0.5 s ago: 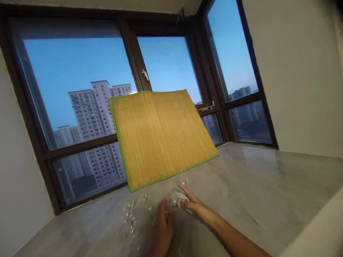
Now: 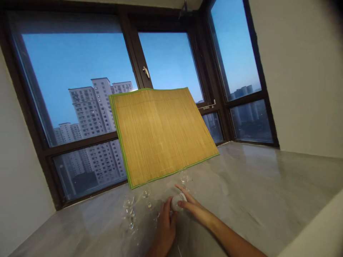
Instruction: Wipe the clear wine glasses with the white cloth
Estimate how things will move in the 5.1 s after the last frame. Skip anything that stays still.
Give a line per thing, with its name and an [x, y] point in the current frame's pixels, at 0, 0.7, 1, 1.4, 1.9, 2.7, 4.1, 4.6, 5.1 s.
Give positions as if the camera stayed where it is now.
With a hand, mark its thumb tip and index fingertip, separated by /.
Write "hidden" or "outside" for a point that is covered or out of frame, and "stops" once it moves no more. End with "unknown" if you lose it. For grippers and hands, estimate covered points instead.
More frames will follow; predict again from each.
white cloth: [180, 199] [181, 202] [182, 202] [183, 202] [184, 200] [182, 219] [188, 228] stops
clear wine glass: [175, 203] [176, 205] [175, 204] [175, 204] [176, 203] [154, 199] [199, 182] [196, 185] [195, 185]
left hand: [175, 213]/[172, 199] [177, 210]/[173, 200] [176, 208]/[173, 199] [175, 207]/[172, 199] [174, 207]/[172, 200] [158, 202]/[151, 195] [133, 200]/[116, 196] [116, 206]/[109, 208] unknown

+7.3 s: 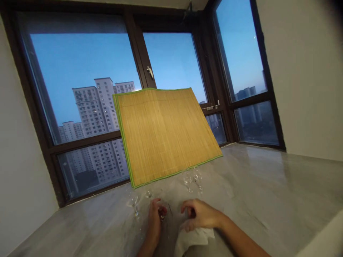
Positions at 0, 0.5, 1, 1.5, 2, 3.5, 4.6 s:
white cloth: [192, 237] [186, 214] [181, 201] [182, 202] [181, 200] [180, 207] [185, 207]
clear wine glass: [163, 209] [170, 207] [176, 208] [174, 204] [174, 203] [177, 207] [179, 208]
left hand: [156, 199]/[161, 200] [171, 209]/[165, 198] [179, 220]/[177, 206] [174, 212]/[169, 198] [173, 211]/[169, 198] [179, 219]/[175, 201] [178, 219]/[177, 205]
right hand: [186, 229]/[182, 215] [189, 212]/[182, 204] [189, 202]/[181, 197] [188, 207]/[180, 200] [189, 207]/[181, 185] [187, 219]/[175, 190] [185, 203]/[181, 189]

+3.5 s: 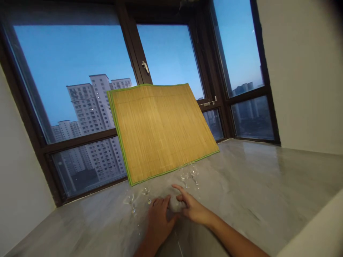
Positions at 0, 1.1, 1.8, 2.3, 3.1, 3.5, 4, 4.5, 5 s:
white cloth: [177, 203] [181, 203] [180, 201] [179, 200] [179, 198] [185, 185] [181, 232] stops
clear wine glass: [174, 203] [176, 204] [176, 202] [175, 201] [175, 201] [158, 197] [166, 196] [185, 189] [201, 180]
left hand: [176, 215]/[172, 197] [175, 214]/[174, 201] [173, 212]/[174, 200] [173, 210]/[172, 199] [173, 209]/[171, 198] [160, 199]/[157, 194] [166, 206]/[157, 192] [169, 208]/[164, 192] [145, 198]/[134, 194]
right hand: [183, 215]/[172, 187] [182, 199]/[178, 185] [180, 195]/[179, 182] [181, 194]/[180, 180] [180, 192]/[180, 179] [188, 182]/[190, 173] [179, 208]/[174, 185] [180, 193]/[185, 175] [194, 177]/[205, 168]

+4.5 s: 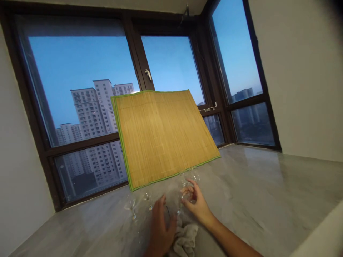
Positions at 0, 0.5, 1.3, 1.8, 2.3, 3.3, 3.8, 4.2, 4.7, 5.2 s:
white cloth: [185, 240] [185, 240] [185, 240] [176, 235] [180, 223] [182, 201] [174, 203] stops
clear wine glass: [186, 195] [202, 185] [204, 186] [201, 187] stops
clear wine glass: [132, 208] [132, 208] [132, 208] [132, 208] [129, 206] [171, 204] [169, 203] [171, 203] stops
left hand: [171, 214]/[165, 198] [146, 203]/[136, 199] [118, 207]/[110, 213] [132, 203]/[121, 205] [134, 205]/[129, 202] [165, 216]/[169, 199] [160, 213]/[163, 198] [161, 216]/[164, 200] [163, 217]/[165, 200] [162, 218]/[166, 201]
right hand: [181, 198]/[187, 180] [196, 182]/[207, 174] [199, 182]/[208, 173] [183, 250]/[169, 214] [186, 223]/[172, 198] [188, 208]/[181, 186] [179, 216]/[175, 189] [178, 217]/[176, 187] [179, 214]/[176, 186] [180, 213]/[176, 187]

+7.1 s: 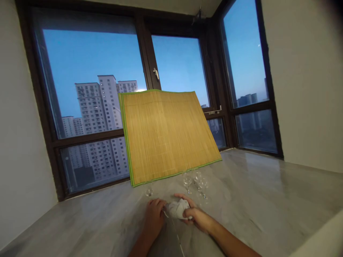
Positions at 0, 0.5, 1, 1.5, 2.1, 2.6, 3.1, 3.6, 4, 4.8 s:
white cloth: [179, 208] [175, 221] [186, 231] stops
clear wine glass: [171, 209] [151, 197] [174, 205] [187, 195] [191, 190] [192, 188] [193, 189] stops
left hand: [161, 211]/[169, 205] [156, 198]/[154, 194] [176, 210]/[174, 203] [173, 222]/[176, 199] [146, 198]/[141, 194] [152, 202]/[148, 195] [155, 203]/[151, 195] stops
right hand: [187, 218]/[175, 196] [178, 218]/[174, 195] [176, 216]/[178, 189] [182, 198]/[190, 180] [187, 194]/[195, 179] [189, 194]/[195, 180] [191, 197]/[195, 181] [192, 199]/[193, 181] [188, 203]/[182, 190] [188, 205]/[188, 202]

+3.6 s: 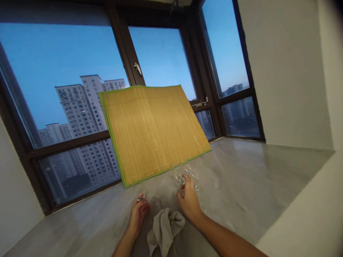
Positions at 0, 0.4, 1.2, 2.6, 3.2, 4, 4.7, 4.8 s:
white cloth: [166, 228] [166, 228] [166, 228] [155, 239] [166, 208] [166, 199] [163, 202] [162, 202]
clear wine glass: [141, 196] [141, 196] [141, 196] hidden [156, 201] [155, 199] [152, 201] [152, 200]
right hand: [182, 192]/[182, 175] [177, 197]/[171, 185] [179, 198]/[179, 195] [164, 250]/[153, 214] [171, 204]/[164, 191] [171, 206]/[170, 183] [171, 217]/[165, 186] [169, 215]/[164, 184]

